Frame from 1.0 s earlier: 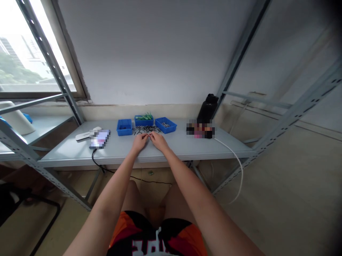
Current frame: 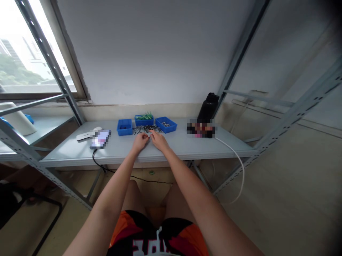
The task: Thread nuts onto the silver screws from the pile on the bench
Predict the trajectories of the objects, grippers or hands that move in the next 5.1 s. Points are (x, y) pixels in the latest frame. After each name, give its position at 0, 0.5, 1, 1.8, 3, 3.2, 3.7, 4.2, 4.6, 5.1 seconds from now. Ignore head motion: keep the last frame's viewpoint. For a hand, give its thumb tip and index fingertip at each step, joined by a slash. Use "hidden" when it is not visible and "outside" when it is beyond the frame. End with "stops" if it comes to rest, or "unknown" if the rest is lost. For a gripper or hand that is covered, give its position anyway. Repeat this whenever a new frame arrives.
silver screw: (148, 137) (145, 134) (145, 134) (148, 134) (153, 134) (152, 134) (151, 135) (151, 135) (153, 133) (164, 125)
right hand: (151, 135)/(148, 132) (151, 136)/(148, 135) (152, 135)/(150, 135) (149, 137)/(148, 138) (153, 134)/(151, 137) (153, 134)/(151, 136) (153, 136)/(149, 137) (153, 136)/(150, 137) (155, 134)/(151, 135) (159, 132)/(162, 123)

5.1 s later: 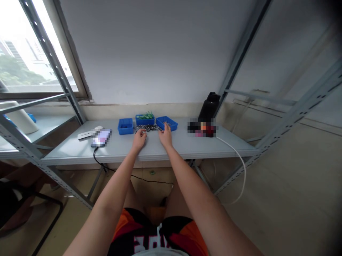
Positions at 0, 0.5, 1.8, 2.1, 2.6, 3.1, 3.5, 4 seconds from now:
left hand: (145, 134)/(147, 132) (146, 135)/(148, 134) (148, 137)/(149, 134) (151, 143)/(152, 136) (148, 137)/(149, 136) (146, 137)/(147, 138) (144, 134)/(145, 135) (147, 136)/(148, 136)
right hand: (160, 131)/(163, 122) (160, 131)/(166, 122) (160, 136)/(158, 135) (161, 135)/(158, 135) (150, 136)/(147, 136) (149, 136)/(148, 134) (150, 135)/(148, 135) (148, 138)/(147, 139)

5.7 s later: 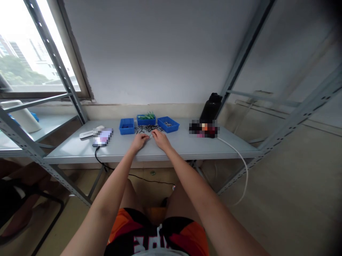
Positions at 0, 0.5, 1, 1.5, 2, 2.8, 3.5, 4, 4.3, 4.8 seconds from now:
silver screw: (149, 137) (146, 132) (149, 135) (151, 133) (152, 133) (152, 132) (153, 133) (167, 126) hidden hidden
left hand: (148, 137)/(150, 139) (145, 134)/(146, 134) (149, 136)/(150, 137) (147, 136)/(148, 136) (146, 134)/(147, 136) (145, 134)/(146, 136) (144, 134)/(145, 131) (143, 135)/(146, 134) (143, 135)/(146, 133) (140, 134)/(141, 135)
right hand: (152, 133)/(150, 134) (151, 137)/(149, 137) (150, 138)/(148, 139) (150, 137)/(148, 134) (152, 135)/(150, 135) (153, 135)/(150, 134) (155, 135)/(150, 134) (163, 130)/(166, 124) (162, 130)/(168, 122) (159, 133)/(157, 133)

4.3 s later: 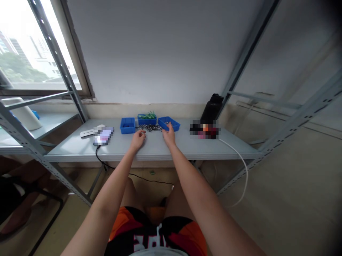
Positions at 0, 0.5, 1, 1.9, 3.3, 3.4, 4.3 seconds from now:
left hand: (144, 135)/(146, 133) (140, 133)/(141, 134) (139, 132)/(139, 133) (149, 138)/(149, 139) stops
right hand: (162, 130)/(168, 122) (160, 133)/(157, 132) (158, 134)/(155, 134) (154, 136)/(151, 136) (151, 135)/(151, 139) stops

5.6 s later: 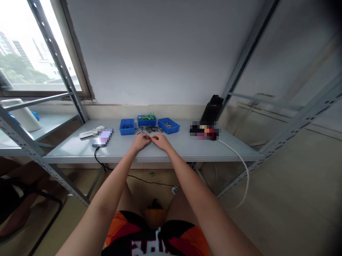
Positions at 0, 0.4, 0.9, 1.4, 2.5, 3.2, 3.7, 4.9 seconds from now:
right hand: (151, 138)/(151, 140) (152, 137)/(151, 136) (152, 137)/(151, 137) (153, 137)/(151, 137) (153, 137)/(151, 138) (152, 138)/(150, 139) (154, 135)/(152, 135) (154, 139)/(150, 133)

